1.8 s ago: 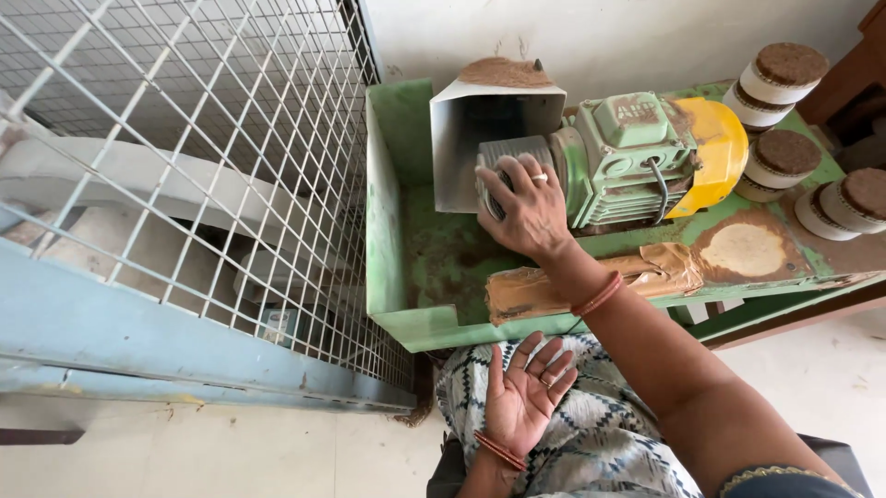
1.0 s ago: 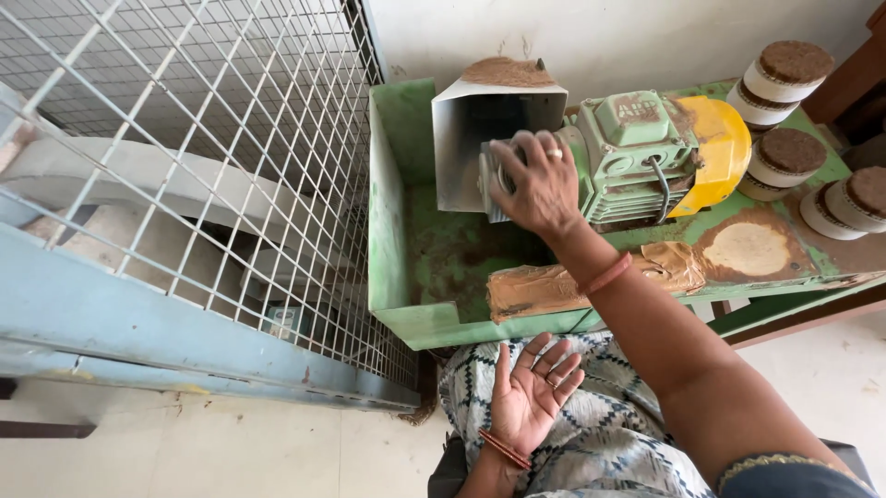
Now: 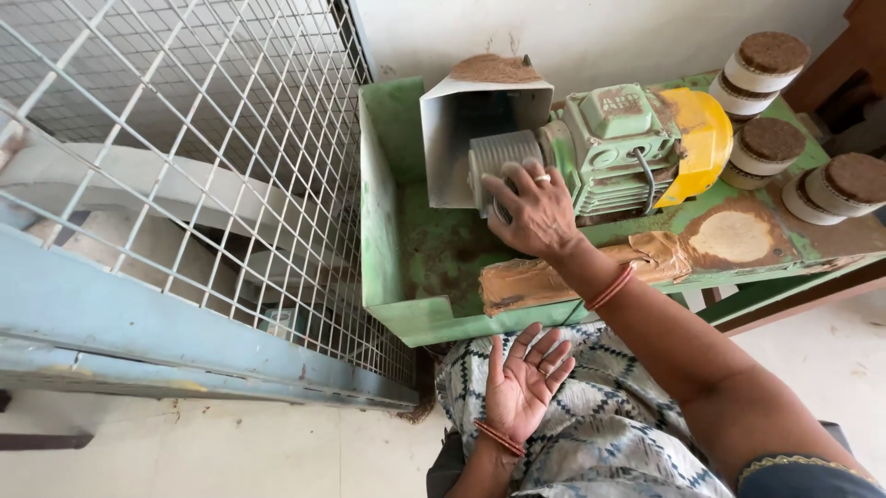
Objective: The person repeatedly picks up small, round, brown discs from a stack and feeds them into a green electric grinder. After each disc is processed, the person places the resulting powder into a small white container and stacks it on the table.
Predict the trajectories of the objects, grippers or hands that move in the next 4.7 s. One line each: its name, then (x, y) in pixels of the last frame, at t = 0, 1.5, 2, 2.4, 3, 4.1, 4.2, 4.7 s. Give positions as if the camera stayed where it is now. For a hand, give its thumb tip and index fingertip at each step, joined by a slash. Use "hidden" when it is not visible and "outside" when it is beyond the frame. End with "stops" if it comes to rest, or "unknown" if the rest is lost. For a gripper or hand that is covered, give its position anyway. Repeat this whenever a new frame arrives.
round white sieve container with brown top: (512, 201) (769, 210) (778, 191) (757, 210) (757, 217) (761, 221) (758, 222) (509, 199)
left hand: (494, 338)/(538, 328) (529, 339)/(587, 329) (520, 341)/(577, 330) (514, 336)/(570, 326) (512, 338)/(569, 331) (513, 343)/(567, 338) (512, 343)/(567, 338) (501, 347)/(557, 341)
right hand: (494, 212)/(489, 180) (731, 210)/(760, 174) (740, 200)/(767, 165) (712, 218)/(756, 176) (722, 221)/(741, 189) (725, 222)/(745, 198) (721, 227)/(745, 200) (491, 227)/(488, 195)

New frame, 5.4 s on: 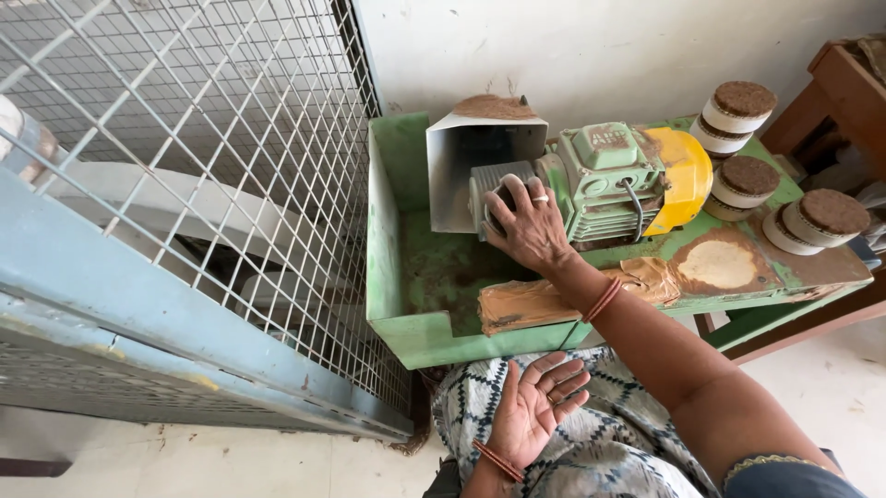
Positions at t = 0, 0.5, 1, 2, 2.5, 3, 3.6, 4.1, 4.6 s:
round white sieve container with brown top: (508, 208) (585, 273) (722, 242) (837, 167) (833, 175) stops
round white sieve container with brown top: (745, 181) (745, 181) (745, 181) (745, 181) (745, 181) (762, 192) (727, 230) (512, 181) (513, 215)
left hand: (508, 362)/(563, 358) (518, 353)/(572, 348) (508, 354)/(559, 347) (493, 345)/(542, 339) (495, 342)/(548, 334) (499, 341)/(552, 335) (515, 351)/(566, 345) (505, 358)/(557, 351) (503, 359)/(549, 352)
right hand: (487, 227)/(487, 196) (611, 230)/(579, 229) (706, 238)/(720, 215) (804, 165)/(835, 141) (718, 177)/(749, 133) (728, 205)/(807, 175) (785, 223)/(749, 186) (486, 192)/(486, 161) (490, 221)/(488, 192)

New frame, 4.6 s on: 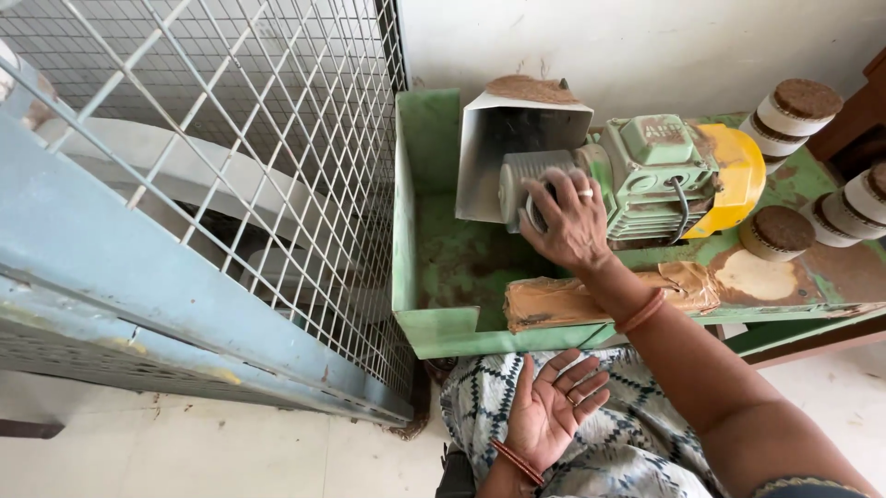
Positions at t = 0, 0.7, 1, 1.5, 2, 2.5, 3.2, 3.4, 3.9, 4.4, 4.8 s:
round white sieve container with brown top: (548, 208) (551, 152) (550, 204) (553, 163) (536, 145) (563, 150) (546, 148) (542, 184) (571, 146) (554, 158) (547, 223)
left hand: (525, 358)/(574, 354) (526, 356)/(573, 356) (516, 354)/(562, 350) (518, 355)/(561, 351) (514, 354)/(557, 348) (521, 356)/(563, 354) (520, 356)/(560, 351) (519, 356)/(558, 350) (518, 358)/(558, 353) (524, 358)/(561, 354) (525, 356)/(566, 353)
right hand: (524, 212)/(526, 181) (519, 161)/(527, 124) (521, 214)/(526, 178) (524, 167)/(532, 134) (510, 151)/(517, 116) (530, 161)/(536, 124) (515, 156)/(525, 123) (512, 187)/(519, 151) (539, 153)/(549, 118) (525, 167)/(530, 128) (518, 227)/(517, 192)

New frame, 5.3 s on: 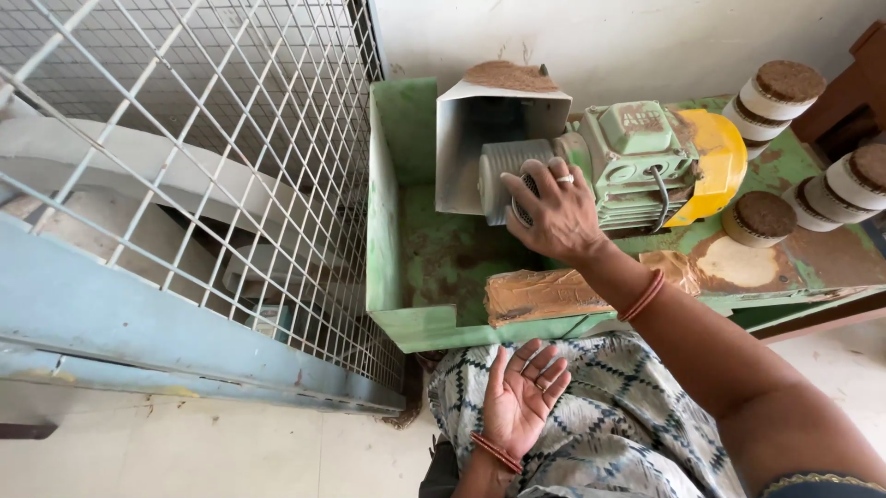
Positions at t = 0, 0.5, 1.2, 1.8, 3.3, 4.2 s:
round white sieve container with brown top: (537, 199) (523, 154) (509, 174) (518, 173) (533, 218) (529, 149)
right hand: (509, 210)/(506, 176) (495, 160)/(501, 131) (480, 185)/(482, 145) (490, 181)/(491, 144) (508, 223)/(505, 188) (500, 155)/(506, 119)

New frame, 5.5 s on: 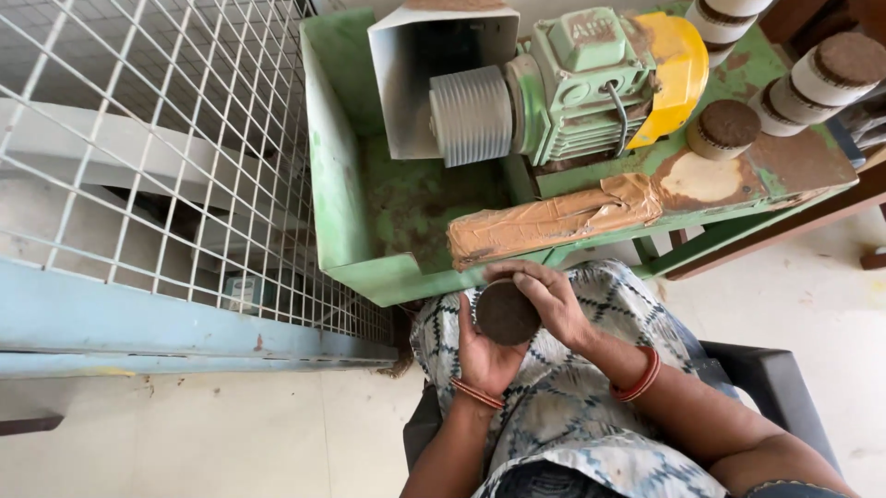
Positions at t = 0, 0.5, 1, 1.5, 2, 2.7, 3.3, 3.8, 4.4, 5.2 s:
round white sieve container with brown top: (507, 311) (702, 174) (687, 173) (471, 99) (476, 128) (464, 99) (467, 91) (515, 175) (678, 177) (837, 47)
round white sieve container with brown top: (724, 129) (724, 129) (724, 129) (724, 129) (724, 129) (724, 129) (724, 129) (724, 129) (724, 129) (741, 98)
left hand: (462, 298)/(505, 282) (484, 306)/(549, 284) (485, 302)/(549, 283) (474, 309)/(537, 290) (473, 305)/(534, 288) (471, 305)/(529, 288) (472, 304)/(531, 286) (470, 302)/(529, 286) (471, 298)/(529, 281) (459, 292)/(513, 277)
right hand: (524, 281)/(499, 265) (688, 174)/(722, 125) (677, 167)/(692, 135) (442, 120)/(441, 85) (445, 146)/(442, 112) (431, 121)/(430, 89) (434, 122)/(432, 80) (516, 192)/(518, 149) (685, 173)/(701, 141) (727, 116)/(803, 80)

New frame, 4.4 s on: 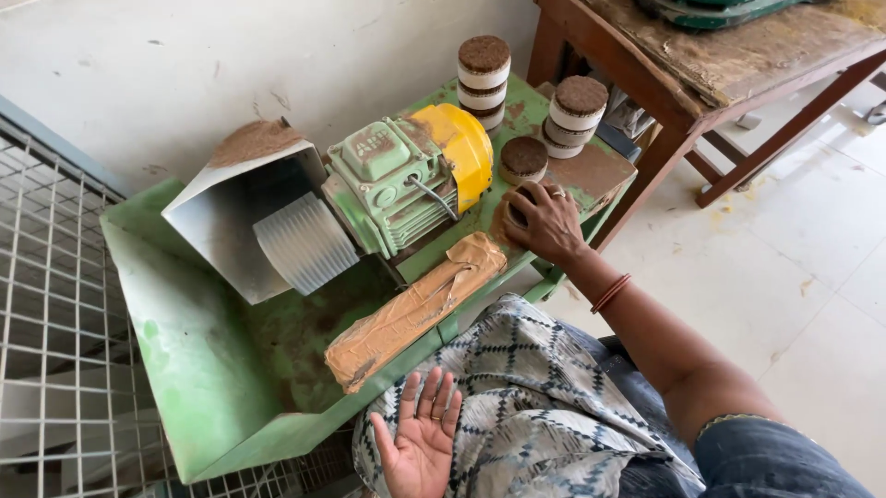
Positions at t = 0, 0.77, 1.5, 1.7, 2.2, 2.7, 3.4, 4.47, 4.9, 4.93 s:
round white sieve container with brown top: (523, 212) (581, 84) stops
round white sieve container with brown top: (523, 160) (523, 151) (532, 184) (472, 218) (267, 230) (258, 273) (242, 235) (266, 257) (253, 296) (262, 300)
left hand: (369, 415)/(417, 373) (365, 405)/(409, 368) (370, 402)/(414, 365) (369, 409)/(410, 372) (352, 430)/(393, 395) (347, 434)/(386, 401) (340, 436)/(378, 402) stops
right hand: (508, 224)/(507, 196) (517, 169)/(553, 129) (566, 185)/(530, 156) (501, 190)/(460, 176) (244, 251)/(220, 221) (231, 289)/(209, 267) (219, 258)/(195, 230) (242, 280)/(216, 251) (236, 319)/(203, 293) (243, 319)/(211, 293)

